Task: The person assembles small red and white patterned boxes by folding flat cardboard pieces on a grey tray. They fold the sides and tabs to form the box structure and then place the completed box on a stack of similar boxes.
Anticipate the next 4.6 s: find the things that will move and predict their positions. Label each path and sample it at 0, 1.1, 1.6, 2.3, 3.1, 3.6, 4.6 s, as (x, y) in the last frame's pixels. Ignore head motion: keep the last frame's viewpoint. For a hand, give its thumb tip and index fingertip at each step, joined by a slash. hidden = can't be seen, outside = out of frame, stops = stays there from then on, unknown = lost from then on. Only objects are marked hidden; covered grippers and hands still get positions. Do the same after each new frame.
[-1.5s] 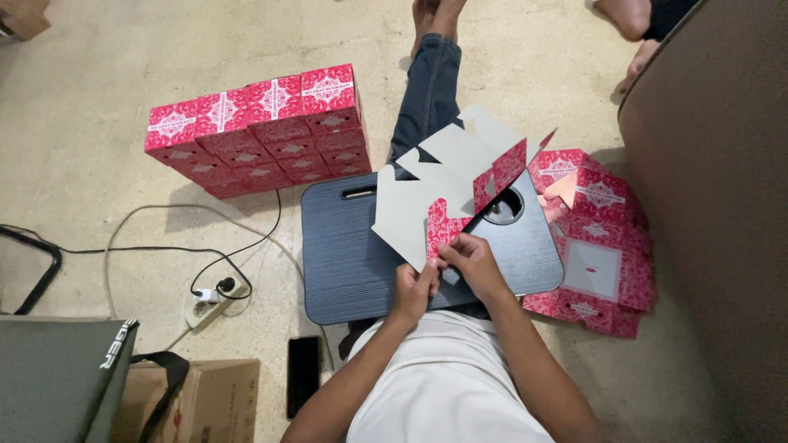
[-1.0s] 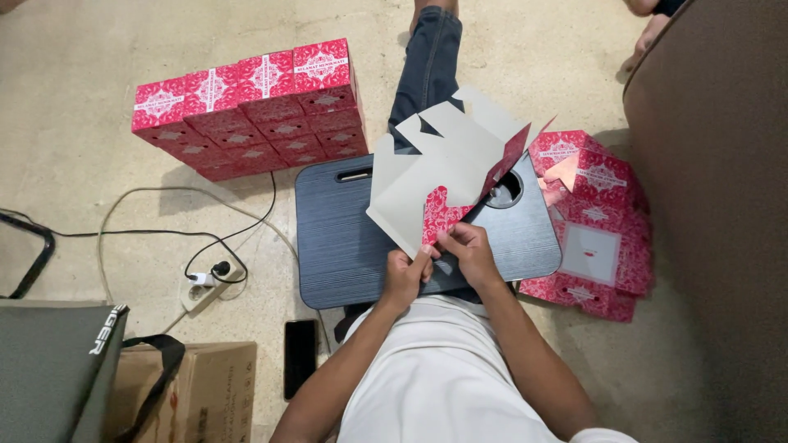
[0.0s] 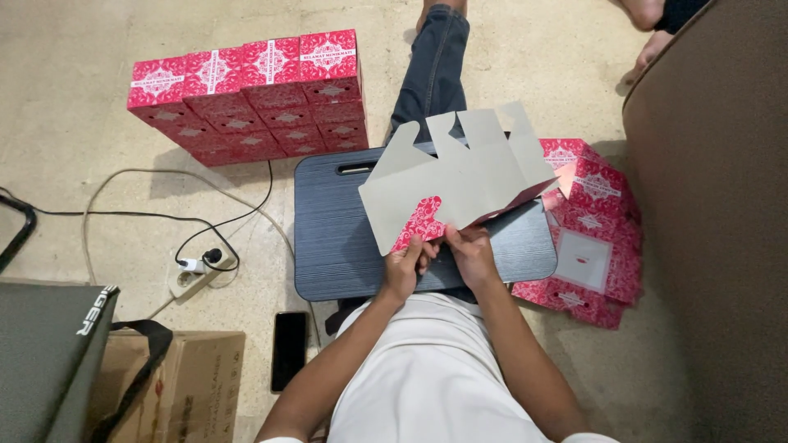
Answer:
red and white patterned cardboard box blank: (456, 176) (436, 191) (421, 195) (422, 194) (410, 201) (395, 211) (369, 223)
left hand: (414, 235)/(433, 255) (436, 240)/(437, 258) (433, 238)/(435, 250) (418, 243)/(430, 255) (434, 236)/(421, 225) (437, 240)/(437, 247) (441, 245)/(433, 246)
right hand: (447, 229)/(441, 231) (464, 222)/(453, 236) (426, 234)/(434, 249) (451, 231)/(450, 235) (471, 218)/(459, 234) (459, 222)/(450, 239) (435, 234)/(437, 255)

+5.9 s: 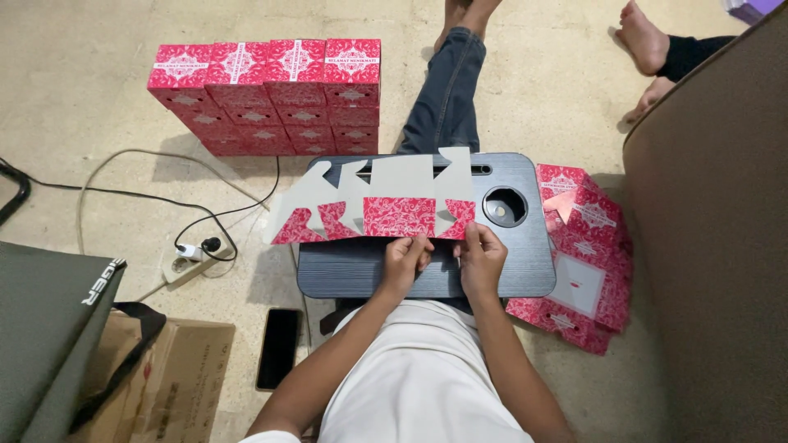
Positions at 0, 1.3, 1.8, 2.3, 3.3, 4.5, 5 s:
red and white patterned cardboard box blank: (379, 199) (442, 188) (441, 190) (449, 193) (442, 204) (436, 198) (439, 198)
left hand: (423, 234)/(431, 249) (414, 253)/(419, 236) (429, 256)/(425, 229) (422, 263)/(424, 238) (414, 275)/(424, 250) stops
right hand: (470, 223)/(461, 229) (424, 279)/(442, 249) (424, 280)/(436, 253) (439, 293)/(443, 273) (425, 287)/(428, 249) (438, 241)/(452, 206) (461, 205)/(474, 178)

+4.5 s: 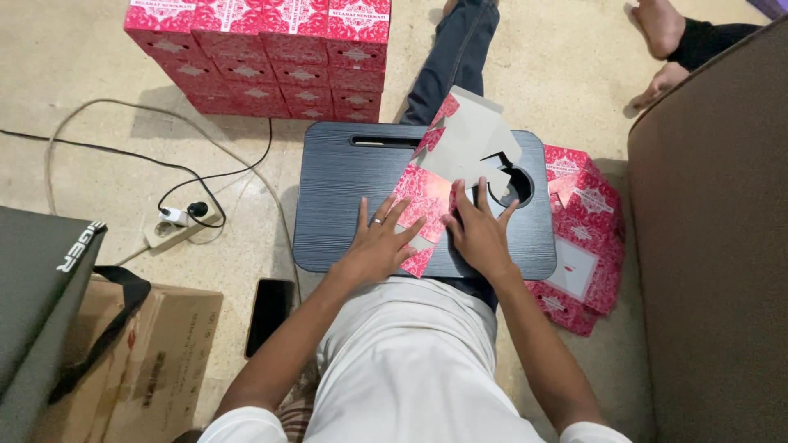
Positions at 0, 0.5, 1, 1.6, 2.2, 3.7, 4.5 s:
red and white patterned cardboard box blank: (443, 172) (446, 172) (417, 215) (403, 214) (398, 219) (393, 229) (393, 228)
left hand: (415, 251)/(424, 224) (414, 253)/(424, 225) (388, 257)/(401, 223) (379, 254)/(403, 221) (432, 246)/(435, 207) (441, 253)/(431, 243) (444, 245)/(432, 215)
right hand: (442, 218)/(459, 182) (467, 181)/(483, 154) (443, 282)/(445, 236) (439, 209)/(454, 192) (435, 229)/(430, 212) (488, 229)/(523, 198) (488, 233)/(516, 201)

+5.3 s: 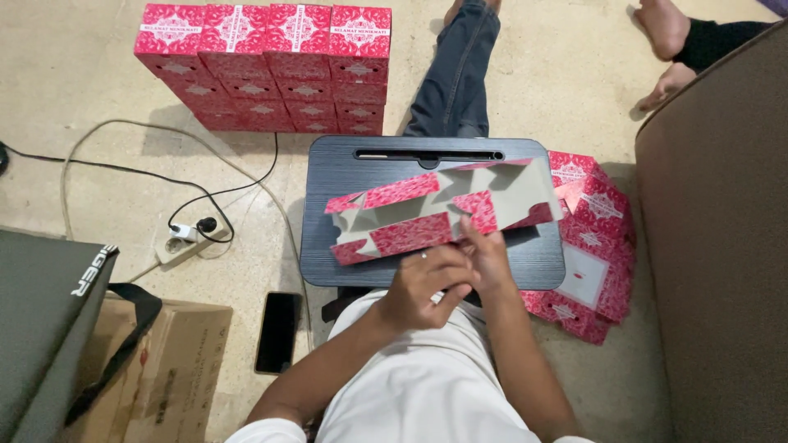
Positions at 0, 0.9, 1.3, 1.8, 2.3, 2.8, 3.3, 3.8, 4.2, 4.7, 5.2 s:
red and white patterned cardboard box blank: (441, 209) (504, 169) (507, 168) (475, 175) (478, 180) (465, 199) (456, 198) (438, 202) (449, 199) (422, 207) (418, 208)
left hand: (474, 289)/(481, 280) (414, 227)/(417, 258) (417, 226)/(422, 246) (417, 226)/(426, 243) (417, 231)/(423, 250) (437, 236)/(431, 255) (430, 235)/(430, 256) (434, 237)/(429, 259) (423, 230)/(428, 256) (442, 238)/(433, 252) (422, 232)/(428, 247)
right hand: (467, 230)/(467, 219) (514, 179)/(521, 187) (519, 178)/(525, 186) (429, 223)/(432, 228) (444, 222)/(444, 232) (433, 232)/(437, 246) (469, 215)/(452, 235) (438, 233)/(444, 245) (452, 224)/(447, 223) (427, 234)/(433, 245) (443, 228)/(436, 227)

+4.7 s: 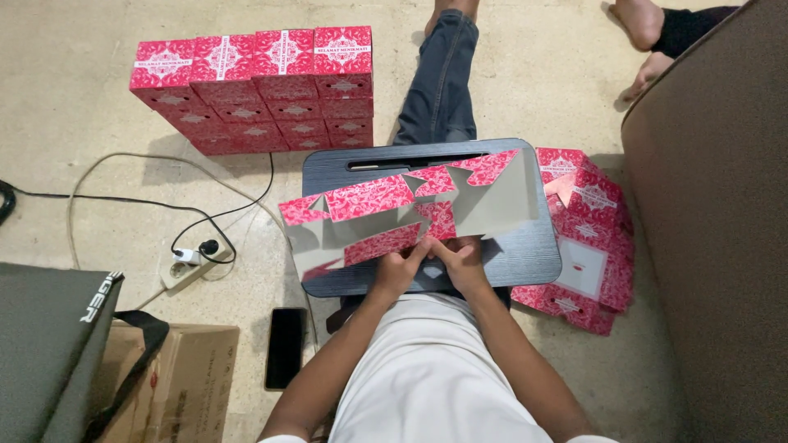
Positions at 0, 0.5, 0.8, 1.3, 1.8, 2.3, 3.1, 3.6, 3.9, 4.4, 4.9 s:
red and white patterned cardboard box blank: (412, 212) (409, 213) (400, 223) (397, 217) (395, 227) (383, 229) (373, 205) (383, 221) (385, 210) (391, 220) (378, 216)
left hand: (434, 240)/(427, 255) (415, 236)/(422, 251) (429, 237)/(429, 260) (426, 236)/(426, 259) (445, 241)/(425, 269) (425, 244)/(417, 262) (404, 226)/(407, 244) (413, 249)/(411, 238) (412, 235)/(412, 247) (422, 245)/(402, 221) (419, 235)/(392, 212)
right hand: (420, 237)/(426, 248) (435, 231)/(429, 230) (424, 247)/(430, 245) (427, 243)/(434, 252) (434, 237)/(437, 246) (441, 222)/(443, 233) (467, 221)/(429, 242) (458, 240)/(504, 194) (447, 237)/(455, 209) (520, 231)/(513, 195) (445, 258)/(448, 250)

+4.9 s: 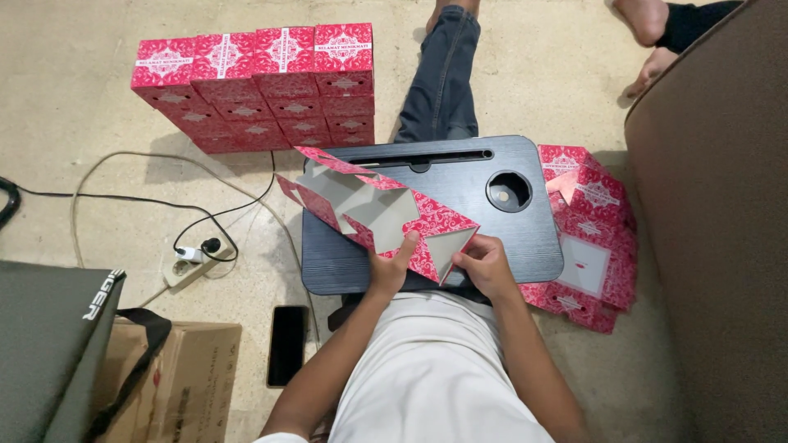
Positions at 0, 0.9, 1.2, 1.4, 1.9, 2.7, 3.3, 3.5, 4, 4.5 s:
red and white patterned cardboard box blank: (379, 215) (404, 195) (399, 187) (402, 188) (405, 193) stops
left hand: (420, 234)/(393, 210) (443, 262)/(437, 274) (440, 249)/(433, 268) (443, 254)/(433, 270) (442, 262)/(434, 272) (444, 260)/(434, 271) (442, 262)/(431, 274) (443, 264)/(430, 277) (445, 269)/(427, 282) (445, 272)/(428, 281)
right hand: (446, 257)/(449, 249) (460, 234)/(464, 241) (443, 250)/(451, 249) (448, 246)/(454, 254) (467, 236)/(488, 209) (479, 225)/(497, 201) (484, 227)/(462, 235) (500, 222)/(476, 227) (499, 225)/(486, 233) (491, 228)/(490, 244)

